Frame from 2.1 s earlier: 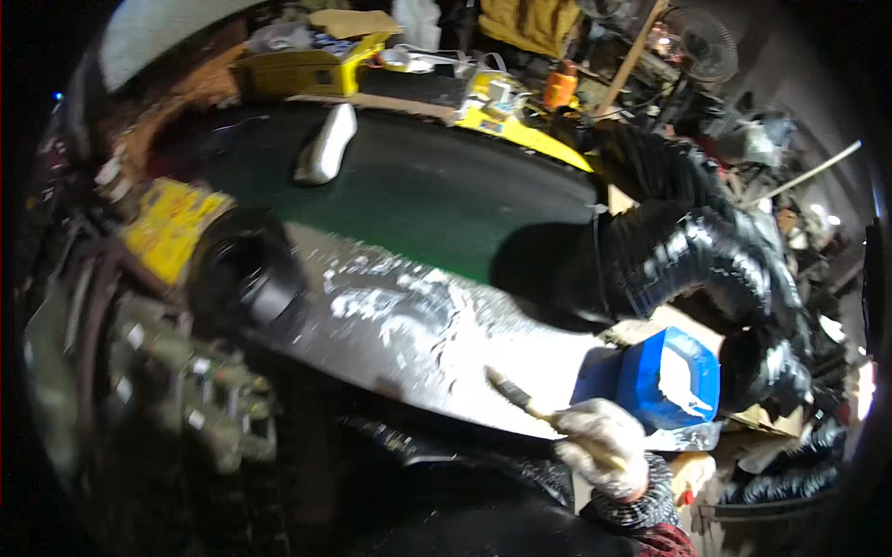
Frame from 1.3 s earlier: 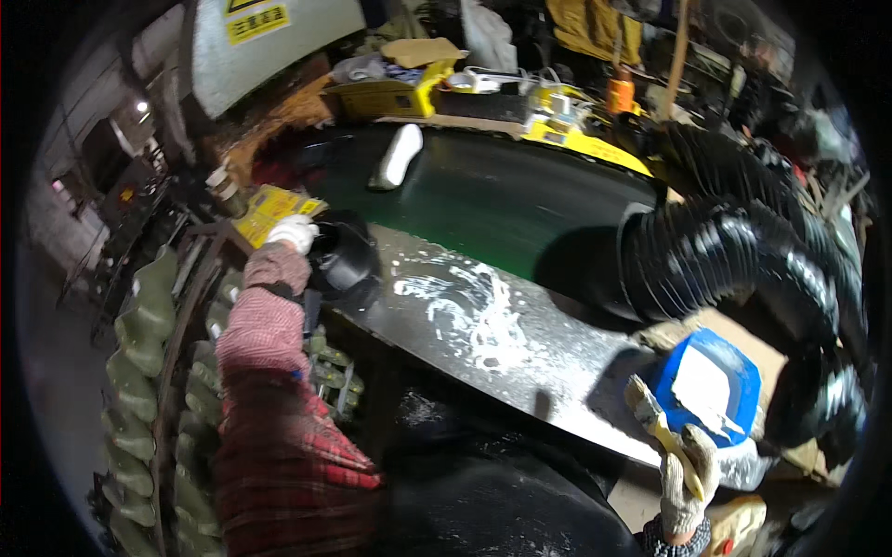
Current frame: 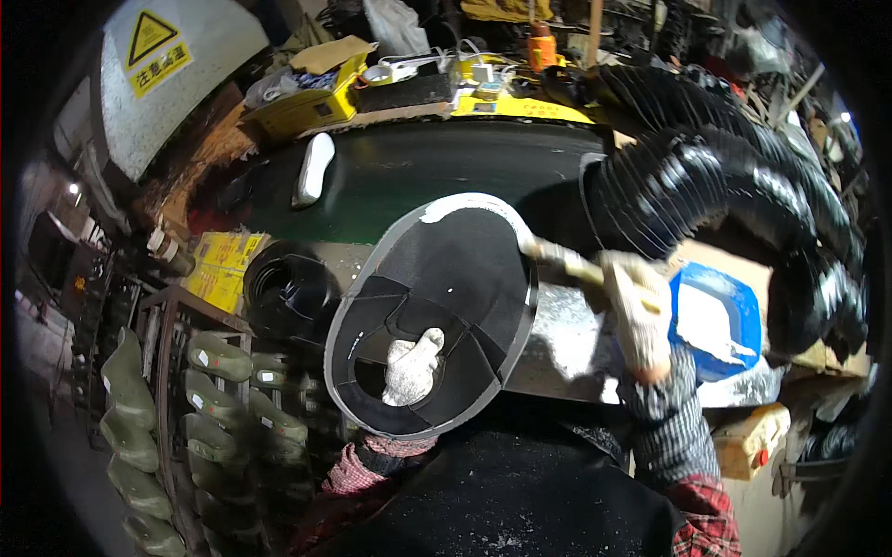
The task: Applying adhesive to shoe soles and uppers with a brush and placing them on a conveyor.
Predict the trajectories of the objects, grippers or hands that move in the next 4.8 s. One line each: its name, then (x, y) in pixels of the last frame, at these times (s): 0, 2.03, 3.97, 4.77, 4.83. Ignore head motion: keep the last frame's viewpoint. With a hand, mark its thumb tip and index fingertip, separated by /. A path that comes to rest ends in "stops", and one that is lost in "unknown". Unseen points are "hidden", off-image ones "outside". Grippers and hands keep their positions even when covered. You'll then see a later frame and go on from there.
wooden-handled glue brush: (578, 267) (582, 346) (717, 355) (451, 406) (472, 417)
black shoe upper: (432, 309) (294, 176) stops
left hand: (443, 343)/(447, 359) (366, 206)/(381, 199) (392, 398)/(452, 412) (392, 395)/(437, 391) (391, 390)/(436, 386)
right hand: (606, 274)/(601, 261) (615, 356)/(613, 354) (740, 349)/(730, 343) (472, 370)/(473, 368) (481, 390)/(480, 382)

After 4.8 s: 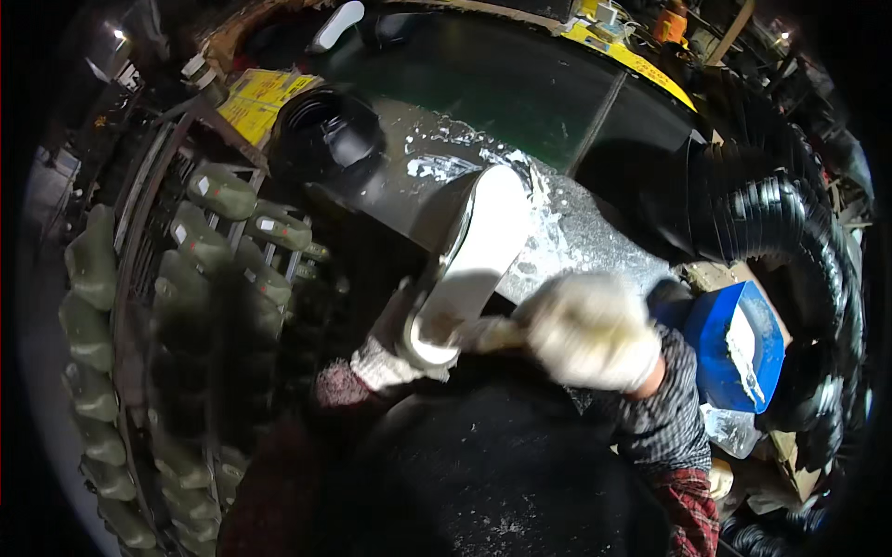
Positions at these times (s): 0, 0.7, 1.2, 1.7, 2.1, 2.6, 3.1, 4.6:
wooden-handled glue brush: (509, 334) (590, 206) (540, 271) (612, 304) (679, 321) (775, 384) (635, 189) (613, 312)
green shoe last with white sole: (467, 265) (444, 270) (438, 222) (448, 45) stops
black shoe upper: (328, 139) (328, 139) (328, 139) (328, 139) (337, 134) (446, 148) (480, 242) (503, 102)
left hand: (402, 276)/(456, 287) (389, 281)/(433, 285) (391, 233)/(430, 239) (338, 79)/(324, 62) (297, 112)/(292, 106) (441, 196)/(434, 225) (485, 283)/(487, 290) (500, 157)/(503, 129)
right hand: (532, 305)/(533, 295) (595, 212)/(590, 199) (533, 288)/(525, 263) (624, 324)/(626, 311) (685, 360)/(690, 339) (783, 380)/(779, 381) (659, 227)/(655, 204) (627, 335)/(629, 317)

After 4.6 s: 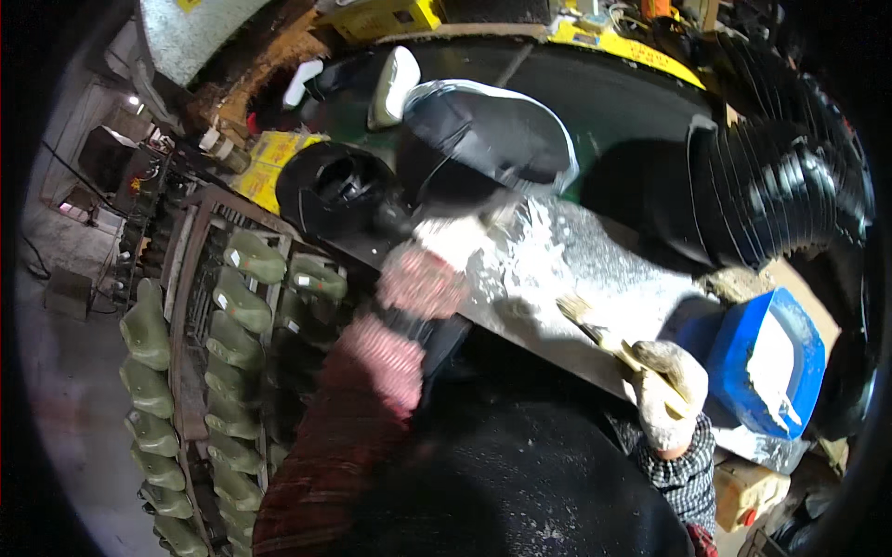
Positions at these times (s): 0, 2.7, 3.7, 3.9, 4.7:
wooden-handled glue brush: (620, 351) (514, 373) (507, 362) (607, 236) (498, 245)
black shoe upper: (481, 146) (359, 96) stops
green shoe last with white sole: (254, 256) (483, 321) (483, 316) (483, 320) (474, 245)
left hand: (498, 198)/(497, 168) (449, 343)/(478, 372) (419, 333)/(458, 335) (427, 333)/(466, 343) (418, 264)/(446, 260)
right hand: (635, 374)/(639, 354) (545, 380)/(543, 365) (549, 373)/(540, 353) (627, 247)/(625, 230) (492, 260)/(484, 235)

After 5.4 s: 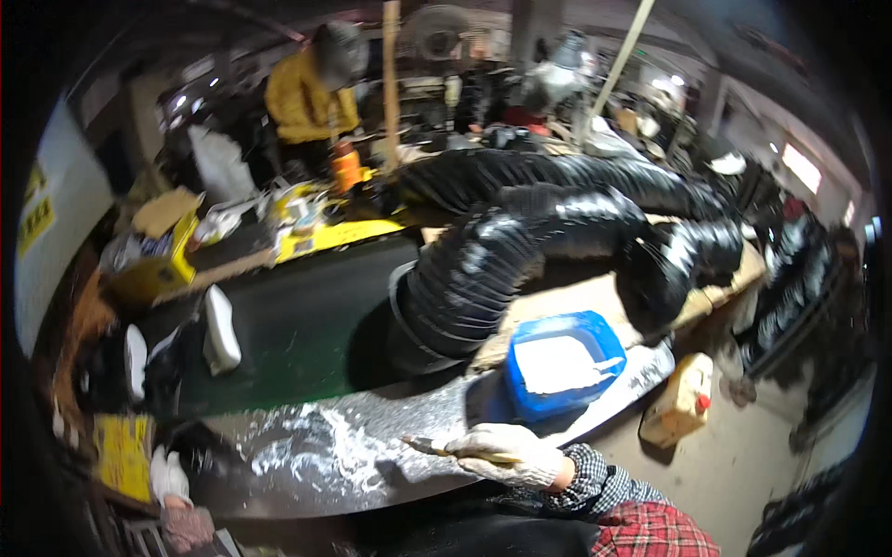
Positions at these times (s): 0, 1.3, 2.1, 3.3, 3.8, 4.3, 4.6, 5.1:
wooden-handled glue brush: (453, 450) (392, 420) outside (442, 451) (404, 478) (403, 485) (491, 328) (615, 342)
black shoe upper: (206, 460) (297, 486) (321, 434) (213, 351) stops
green shoe last with white sole: outside outside outside outside outside outside (227, 546) (339, 499)
left hand: (172, 455)/(161, 446) (315, 510)/(322, 503) (333, 464)/(343, 474) (288, 382)/(287, 370) unknown
right hand: (464, 467)/(449, 447) (407, 415)/(400, 406) outside/(381, 553) (466, 451)/(462, 443) (431, 472)/(426, 463) (426, 482)/(422, 473) (520, 353)/(517, 334) (630, 328)/(626, 338)

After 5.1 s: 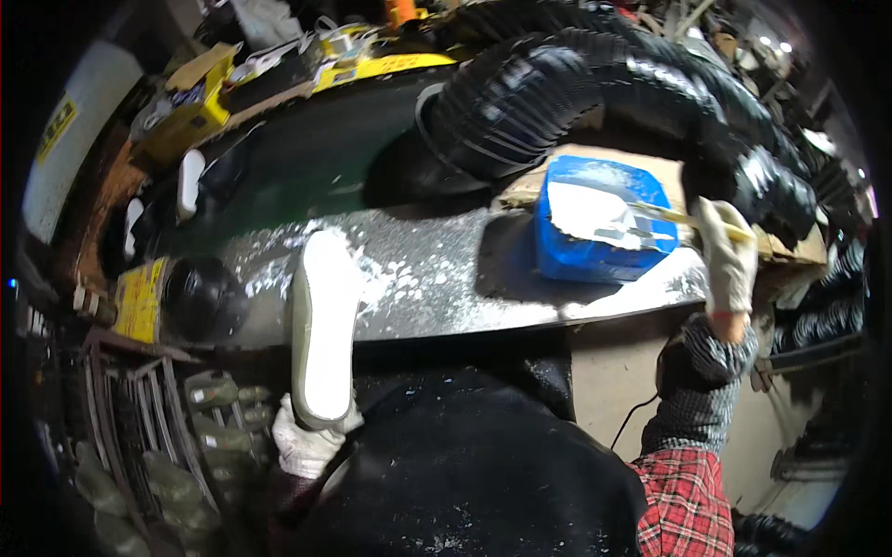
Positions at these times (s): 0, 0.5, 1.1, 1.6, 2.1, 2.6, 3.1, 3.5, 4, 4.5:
wooden-handled glue brush: (676, 217) (343, 235) (328, 381) (365, 376) (350, 289) (400, 296) (427, 280) (650, 187) (681, 254) (399, 222)
green shoe last with white sole: (325, 327) (329, 349) (331, 335) (325, 344) (313, 354) (221, 163) stops
black shoe upper: (199, 295) (199, 295) (199, 295) (199, 295) (199, 295) (199, 295) (180, 277) (120, 282) (305, 290) (283, 313)
left hand: (276, 387)/(321, 371) (300, 383)/(335, 370) (288, 366)/(327, 350) (289, 370)/(321, 356) (287, 382)/(307, 371) (173, 269)/(171, 256) (149, 296)/(145, 292) (138, 312)/(135, 290) (308, 315)/(308, 342) (310, 330)/(313, 331)
right hand: (696, 206)/(689, 219) (348, 236)/(352, 237) (316, 346)/(326, 344) (397, 367)/(381, 353) (373, 301)/(352, 289) (425, 315)/(417, 297) (450, 300)/(442, 283) (665, 234)/(664, 216) (699, 260)/(697, 258) (424, 217)/(418, 215)

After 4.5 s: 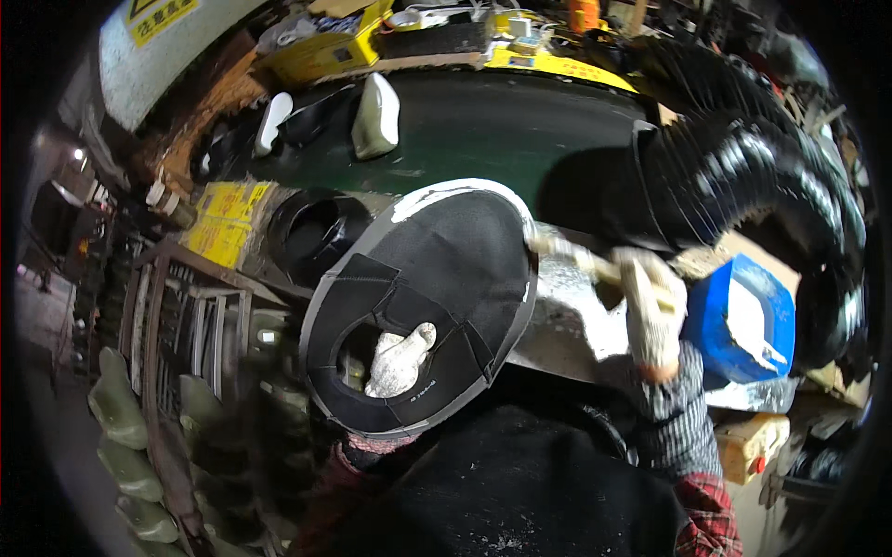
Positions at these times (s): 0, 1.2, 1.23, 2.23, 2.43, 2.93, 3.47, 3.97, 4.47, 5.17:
wooden-handled glue brush: (592, 265) (681, 268) (656, 283) (563, 321) (571, 321) (558, 331) (804, 335) (659, 336) (535, 293) (541, 361)
black shoe upper: (421, 306) (442, 292) (428, 293) (372, 118) stops
green shoe last with white sole: hidden hidden hidden (278, 335) (305, 337) (304, 400) (448, 334) (438, 347) (449, 344) (447, 340)
left hand: (444, 332)/(448, 333) (439, 320)/(440, 284) (435, 323)/(435, 286) (316, 371)/(311, 363) (287, 322)/(282, 333) (299, 425)/(320, 389) (372, 372)/(434, 318) (376, 373)/(440, 378) (414, 381)/(450, 371) (404, 367)/(456, 378)
right hand: (623, 273)/(612, 264) (687, 308)/(685, 284) (675, 315)/(674, 289) (598, 331)/(595, 315) (601, 325)/(599, 316) (575, 350)/(579, 331) (812, 324)/(802, 333) (713, 349)/(703, 330) (564, 280)/(553, 279) (574, 364)/(554, 346)

